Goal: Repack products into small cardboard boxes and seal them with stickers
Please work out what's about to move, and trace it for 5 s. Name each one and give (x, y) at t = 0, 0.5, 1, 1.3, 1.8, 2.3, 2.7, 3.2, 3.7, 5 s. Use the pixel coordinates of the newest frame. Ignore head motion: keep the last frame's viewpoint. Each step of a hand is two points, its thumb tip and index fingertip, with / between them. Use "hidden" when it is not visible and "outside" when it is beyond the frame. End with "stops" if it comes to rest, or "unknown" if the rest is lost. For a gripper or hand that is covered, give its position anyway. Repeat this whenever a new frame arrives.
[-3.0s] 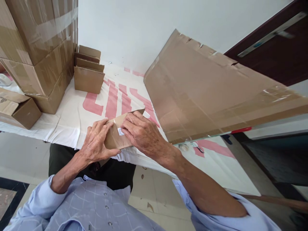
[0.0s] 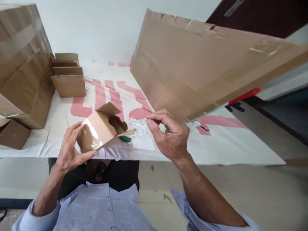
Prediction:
small blue-bordered sticker: hidden (100, 131) (101, 134) (102, 134) (103, 135) (105, 134) (105, 134) (128, 121) (155, 133) hidden
small blue-bordered sticker: hidden hidden hidden hidden hidden hidden hidden (103, 132) (86, 128) (88, 127)
left hand: (95, 149)/(86, 125) (104, 151)/(94, 125) (105, 153)/(95, 127) (105, 153)/(96, 128) (105, 153)/(96, 128) (105, 153)/(98, 128) (105, 153)/(97, 128) (103, 152)/(94, 126) (90, 145)/(82, 119) (91, 144)/(85, 119)
right hand: (146, 121)/(143, 121) (102, 127)/(103, 132) (102, 129)/(104, 134) (103, 129)/(103, 133) (103, 130)/(105, 135) (105, 129)/(106, 133) (105, 129)/(107, 136) (131, 118)/(131, 122) (156, 134)/(155, 136) (156, 132)/(154, 133)

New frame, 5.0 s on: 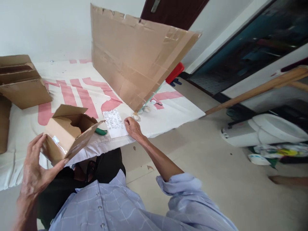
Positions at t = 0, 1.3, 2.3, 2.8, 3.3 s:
small open cardboard box: (70, 133) (74, 139) stops
small blue-bordered sticker: (56, 139) (72, 141) (73, 140) (75, 139) (76, 139)
left hand: (65, 155)/(49, 132) (80, 159)/(65, 135) stops
right hand: (126, 122)/(124, 123) (71, 137)/(76, 140) (73, 135)/(76, 139) stops

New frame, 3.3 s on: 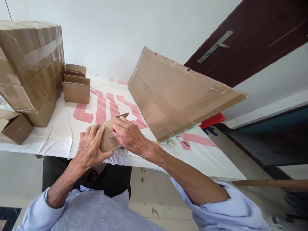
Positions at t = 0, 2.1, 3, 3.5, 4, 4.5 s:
small open cardboard box: (111, 133) (94, 131) (93, 137) (94, 138) (97, 136) (97, 138)
red snack packet: hidden (98, 134) (94, 140) (95, 141) (97, 138) (97, 138)
left hand: (108, 151)/(106, 128) (83, 146)/(76, 122) (80, 152)/(84, 133) (75, 154)/(82, 131) (81, 146)/(86, 129) (75, 150)/(86, 127)
right hand: (113, 129)/(113, 134) (133, 147)/(132, 146) (109, 145)/(105, 145) (106, 147)/(110, 143) (113, 144)/(117, 142) (119, 146)/(113, 146)

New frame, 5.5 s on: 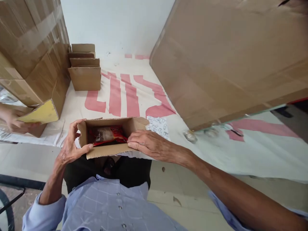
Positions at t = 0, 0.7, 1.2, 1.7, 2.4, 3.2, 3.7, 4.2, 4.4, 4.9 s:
small open cardboard box: (111, 137) (112, 134) (103, 128) (107, 126) (109, 132) (109, 135) (110, 126) (111, 123) (110, 123) (119, 123)
red snack packet: (108, 135) (104, 135) (104, 130) (107, 129) (105, 135) (105, 135) (107, 129) (112, 127) stops
yellow sticker sheet: (40, 114) (40, 114) (40, 114) (40, 114) (49, 122) (106, 84) (153, 119) (176, 124) (177, 124) (199, 143)
left hand: (91, 143)/(83, 122) (88, 144)/(78, 127) (57, 126)/(52, 125) (54, 120)/(54, 115) (53, 121)/(52, 123) (102, 107)/(95, 93) (105, 117)/(102, 112) (104, 122)/(104, 116) (103, 123)/(102, 117) (140, 150)/(136, 142)
right hand: (128, 142)/(128, 149) (115, 138)/(115, 133) (110, 129)/(109, 127) (110, 129)/(111, 128) (111, 134)/(108, 134) (115, 104)/(108, 102) (170, 109)/(165, 108) (200, 117)/(195, 115) (202, 119)/(198, 117) (207, 138)/(207, 135)

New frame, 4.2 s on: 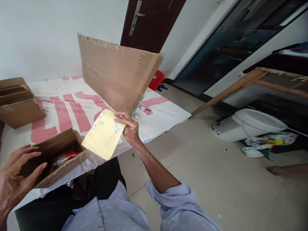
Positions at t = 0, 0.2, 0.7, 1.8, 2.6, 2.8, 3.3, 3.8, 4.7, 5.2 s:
small open cardboard box: (54, 159) (54, 159) (57, 158) (57, 158) (57, 158) (57, 158) (60, 166) (67, 165) (64, 160) (64, 160)
red snack packet: (64, 158) (64, 158) (65, 159) (65, 159) (65, 159) (65, 159) (61, 166) (64, 167) (49, 144) (34, 130)
yellow sticker sheet: (104, 134) (105, 134) (115, 145) (112, 154) (132, 132) stops
left hand: (44, 163)/(43, 157) (44, 165)/(42, 159) (79, 176)/(77, 169) (104, 171)/(102, 174) (40, 182)/(36, 171) (45, 183)/(34, 165) (53, 185)/(39, 164) (57, 187)/(46, 165) (19, 159)/(26, 145) (23, 132)/(19, 135)
right hand: (114, 123)/(112, 122) (117, 124)/(115, 123) (117, 139)/(116, 137) (119, 147)/(118, 148) (136, 122)/(137, 123) (122, 123)/(121, 122) (70, 165)/(73, 167) (69, 161)/(71, 162) (45, 127)/(54, 131) (43, 123)/(47, 126)

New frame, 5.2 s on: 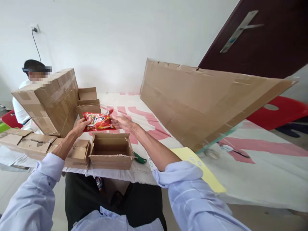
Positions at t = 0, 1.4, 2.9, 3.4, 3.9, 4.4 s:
small open cardboard box: (112, 151) (112, 151) (98, 115) (96, 109) (94, 105) (94, 105)
red snack packet: (99, 121) (92, 117) hidden hidden hidden hidden
white sheet covered with stickers: (153, 166) (153, 166) (156, 152) (157, 152) (159, 154) (137, 154)
left hand: (96, 119)/(92, 121) (98, 126)/(96, 124) (102, 129)/(102, 127) unknown
right hand: (108, 118)/(109, 121) (132, 153)/(131, 151) (161, 158)/(163, 156) (170, 165)/(175, 166) (174, 162)/(176, 165) (155, 164)/(155, 167)

